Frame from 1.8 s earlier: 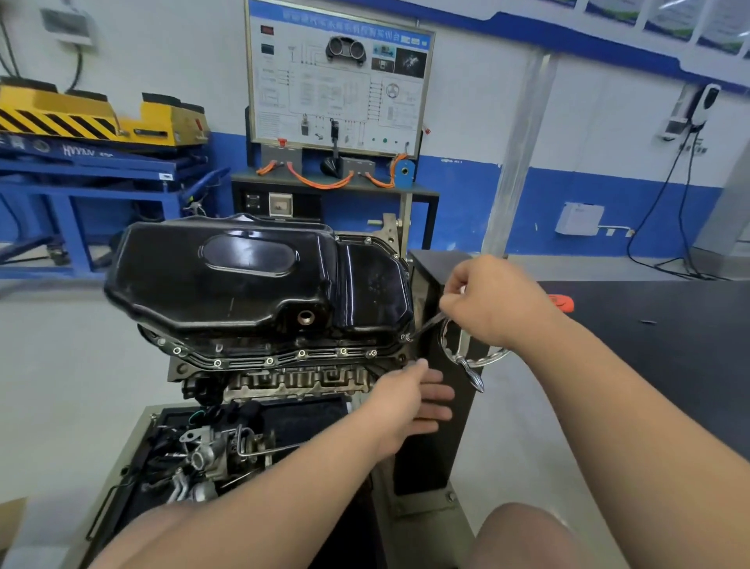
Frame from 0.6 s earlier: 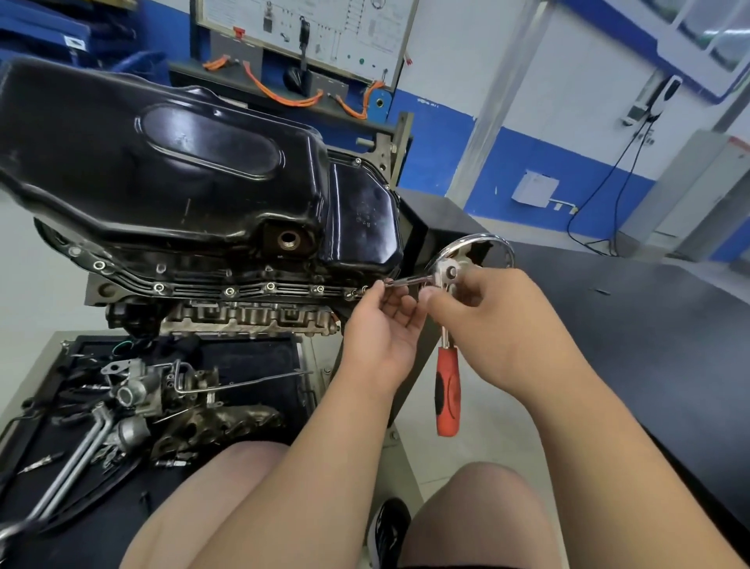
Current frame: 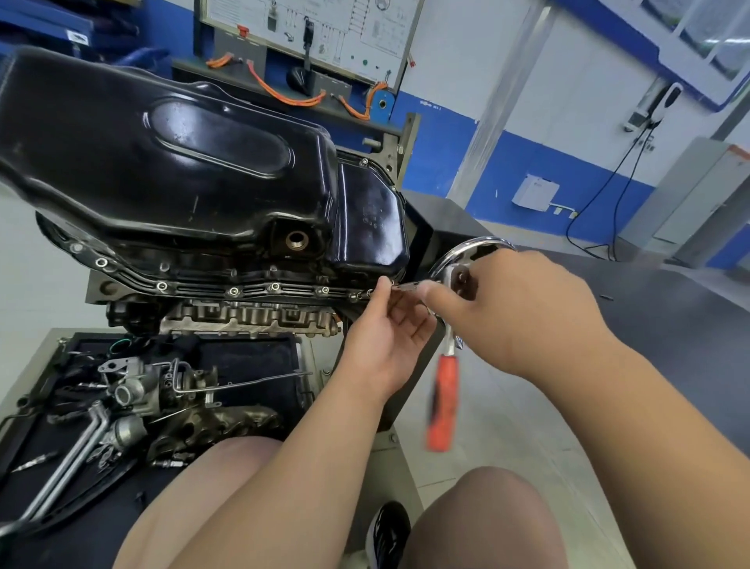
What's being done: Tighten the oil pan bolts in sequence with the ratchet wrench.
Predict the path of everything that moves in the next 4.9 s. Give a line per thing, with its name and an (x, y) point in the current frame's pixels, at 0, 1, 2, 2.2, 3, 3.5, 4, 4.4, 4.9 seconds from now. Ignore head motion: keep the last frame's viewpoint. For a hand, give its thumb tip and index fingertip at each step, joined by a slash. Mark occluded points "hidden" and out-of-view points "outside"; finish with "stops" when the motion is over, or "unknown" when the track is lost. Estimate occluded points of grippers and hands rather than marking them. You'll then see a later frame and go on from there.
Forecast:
ratchet wrench with red handle: (449, 346) (431, 336) (474, 285) (473, 265) (470, 325) (458, 337) (433, 348) (466, 285) (463, 274)
left hand: (390, 279)/(412, 289) (415, 269)/(446, 270) (411, 278)/(430, 288) (410, 267)/(433, 277) (404, 268)/(426, 277) (411, 272)/(430, 279) (408, 275)/(442, 279) (414, 268)/(433, 293) (417, 272)/(434, 290)
right hand: (420, 279)/(477, 310) (416, 259)/(468, 296) (459, 294)/(456, 277) (433, 265)/(473, 276) (424, 272)/(475, 290) (419, 279)/(472, 286) (415, 280)/(466, 317) (447, 298)/(455, 283) (464, 288)/(466, 268)

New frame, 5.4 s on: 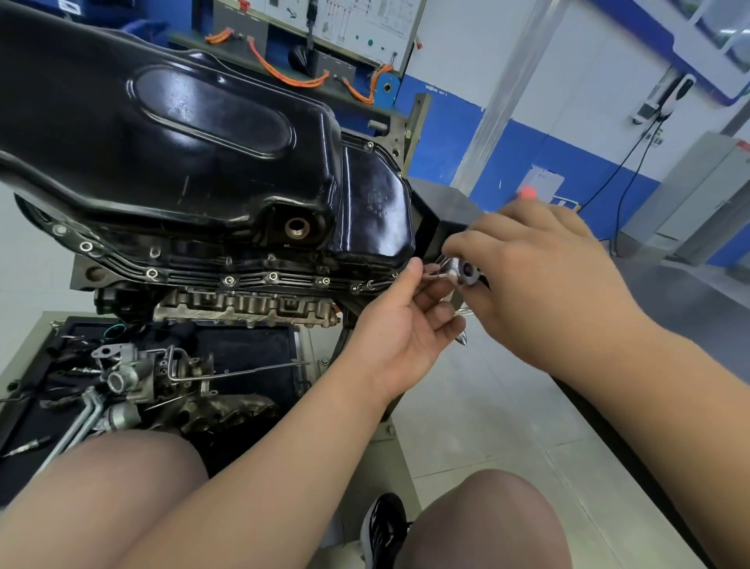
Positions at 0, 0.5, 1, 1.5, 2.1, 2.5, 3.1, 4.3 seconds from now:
ratchet wrench with red handle: (469, 270) (468, 276) (473, 278) (469, 291) (485, 239) (460, 282) (473, 252) (455, 289)
right hand: (464, 284)/(462, 266) (477, 278)/(460, 257) (485, 288)/(477, 270) (488, 298)/(477, 283) (480, 290)/(460, 271) (447, 288)/(468, 285) (478, 280)/(462, 258) (434, 302)/(470, 295)

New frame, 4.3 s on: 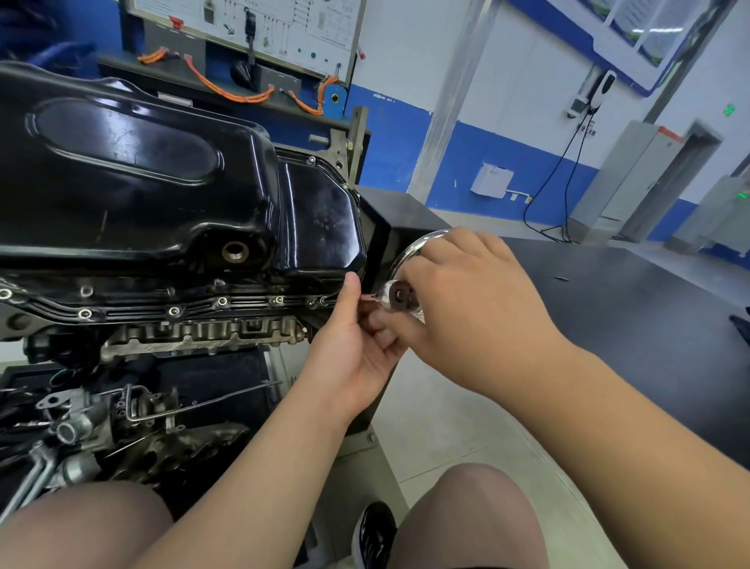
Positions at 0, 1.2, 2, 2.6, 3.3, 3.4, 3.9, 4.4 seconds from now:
ratchet wrench with red handle: (402, 296) (389, 357) (433, 335) (381, 349) (409, 290) (410, 288) (406, 280) (406, 295)
left hand: (361, 276)/(391, 289) (372, 280)/(391, 293) (364, 282)/(385, 287) (366, 282)/(390, 288) (364, 276)/(373, 304) (362, 274)/(374, 302) (361, 279)/(375, 302) (368, 277)/(381, 306)
right hand: (379, 312)/(415, 301) (367, 295)/(436, 316) (374, 287)/(423, 297) (366, 283)/(434, 316) (387, 304)/(399, 277) (392, 306)/(405, 285) (404, 285)/(400, 271) (398, 305)/(388, 281)

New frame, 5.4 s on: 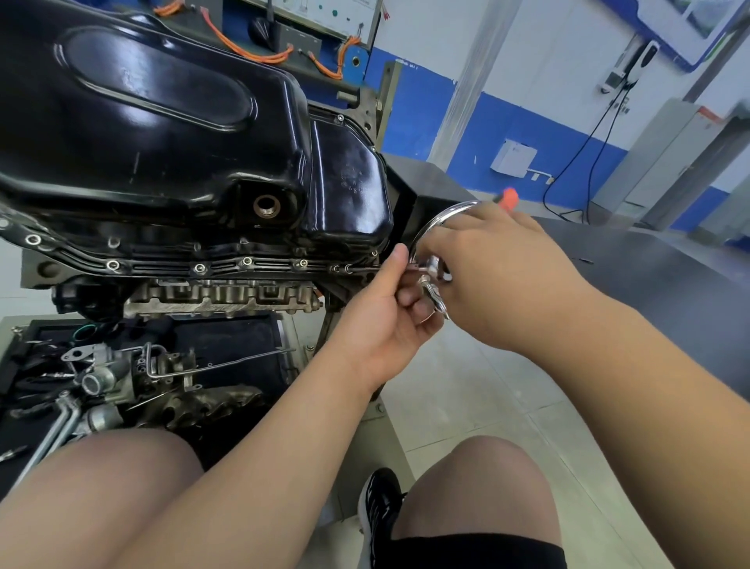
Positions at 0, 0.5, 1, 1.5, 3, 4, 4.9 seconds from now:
ratchet wrench with red handle: (438, 267) (434, 257) (434, 254) (435, 254) (438, 254) (429, 257) (447, 245)
left hand: (411, 247)/(424, 275) (407, 243)/(418, 273) (405, 246)/(419, 269) (394, 244)/(411, 249) (392, 242)/(410, 251) (384, 246)/(404, 268) (388, 252)/(411, 253)
right hand: (425, 274)/(418, 255) (429, 261)/(419, 241) (424, 257)/(418, 244) (413, 270)/(420, 244) (401, 272)/(410, 238) (393, 258)/(407, 237) (414, 252)/(411, 241)

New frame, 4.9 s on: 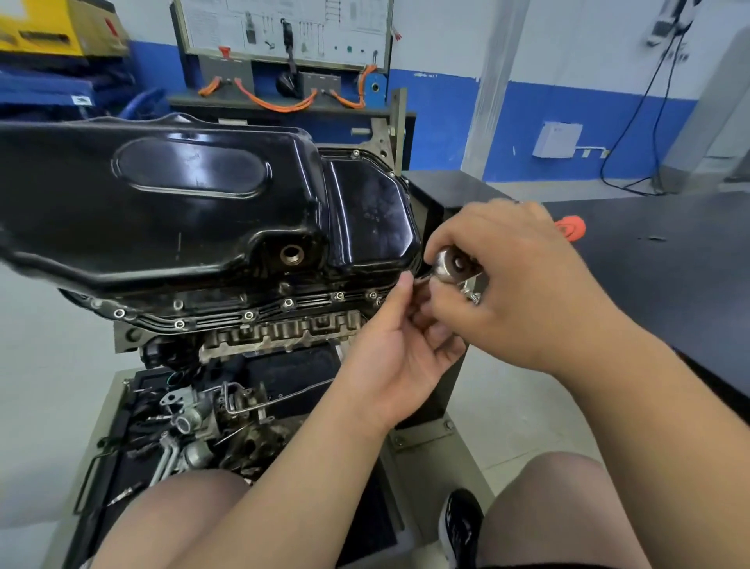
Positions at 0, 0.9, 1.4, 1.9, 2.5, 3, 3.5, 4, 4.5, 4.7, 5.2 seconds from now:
ratchet wrench with red handle: (469, 262) (438, 288) (390, 282) (392, 272) (399, 273) (401, 264) (407, 350) (394, 355) (399, 347) (413, 267) (404, 274)
left hand: (413, 277)/(439, 273) (385, 282)/(415, 278) (372, 274)/(400, 264) (374, 274)/(407, 264) (369, 264)/(379, 295) (367, 268)/(396, 265) (378, 269)/(415, 272) (377, 270)/(413, 275) (379, 272)/(412, 270) (374, 269)/(390, 291) (369, 265)/(380, 292)
right hand: (430, 278)/(428, 266) (401, 299)/(401, 289) (372, 288)/(334, 256) (348, 269)/(353, 246) (388, 281)/(374, 262) (363, 272)/(409, 273) (351, 284)/(429, 294) (347, 283)/(432, 297) (356, 275)/(446, 296) (402, 275)/(397, 253) (386, 282)/(379, 260)

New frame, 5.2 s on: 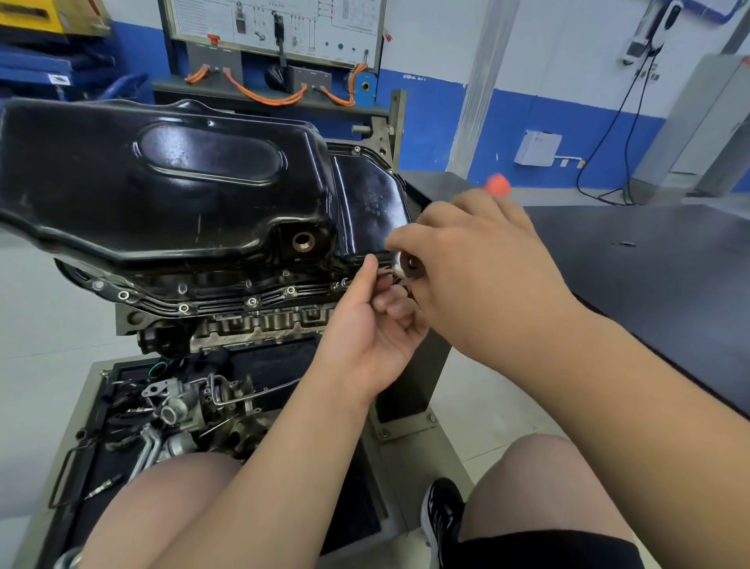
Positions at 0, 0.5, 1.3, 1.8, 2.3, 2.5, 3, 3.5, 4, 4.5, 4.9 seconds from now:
ratchet wrench with red handle: (409, 263) (399, 256) (407, 335) (429, 331) (429, 265) (435, 337) (417, 340) (410, 334) (436, 327) (439, 332) (407, 270)
left hand: (374, 255)/(385, 279) (369, 250)/(383, 272) (392, 265)/(421, 262) (393, 265)/(418, 259) (389, 263)/(417, 261) (392, 264)/(409, 281) (381, 254)/(425, 261) (375, 254)/(420, 255) (382, 262)/(410, 256) (377, 263)/(407, 259) (375, 259)/(395, 274)
right hand: (396, 269)/(387, 249) (389, 262)/(381, 249) (373, 262)/(447, 287) (383, 264)/(445, 285) (389, 264)/(419, 262) (382, 279)/(432, 285) (378, 293)/(421, 279) (370, 285)/(431, 290) (381, 277)/(433, 287) (384, 278)/(436, 289) (400, 281)/(390, 260)

